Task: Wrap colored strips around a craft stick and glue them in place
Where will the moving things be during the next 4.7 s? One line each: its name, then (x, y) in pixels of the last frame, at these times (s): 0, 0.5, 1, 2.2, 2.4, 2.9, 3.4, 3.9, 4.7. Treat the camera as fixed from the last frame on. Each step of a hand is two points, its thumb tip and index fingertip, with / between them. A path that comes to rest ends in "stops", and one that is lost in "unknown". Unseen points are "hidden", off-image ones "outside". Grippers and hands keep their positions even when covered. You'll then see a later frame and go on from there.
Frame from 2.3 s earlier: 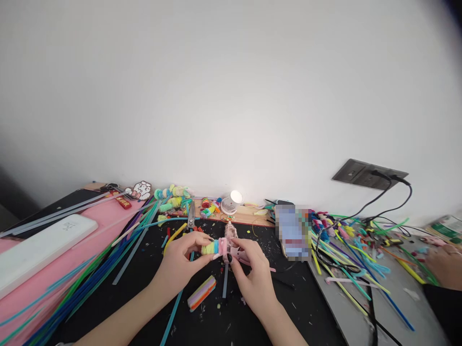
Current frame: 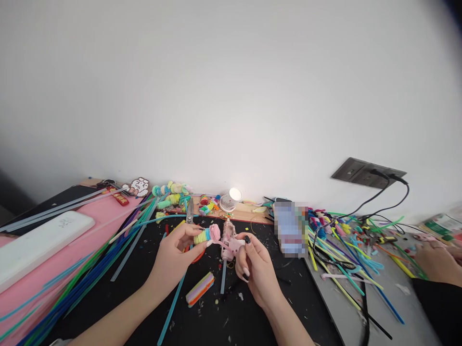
right hand: (245, 238)/(238, 241) (243, 238)/(244, 239) (241, 240)/(239, 244) (236, 245)/(240, 261) (240, 243)/(242, 265) (233, 248)/(229, 258) (227, 253)/(228, 254) (228, 253)/(228, 254) (251, 236)/(238, 249)

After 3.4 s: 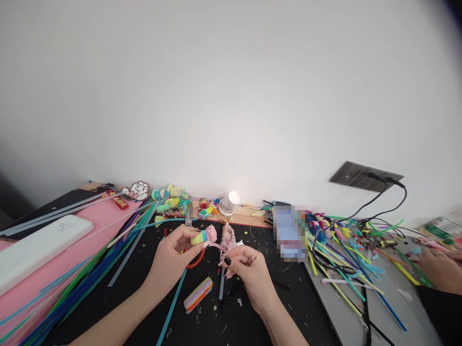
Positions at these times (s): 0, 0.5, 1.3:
right hand: (226, 257)/(227, 257) (227, 257)/(227, 257) (250, 240)/(237, 252)

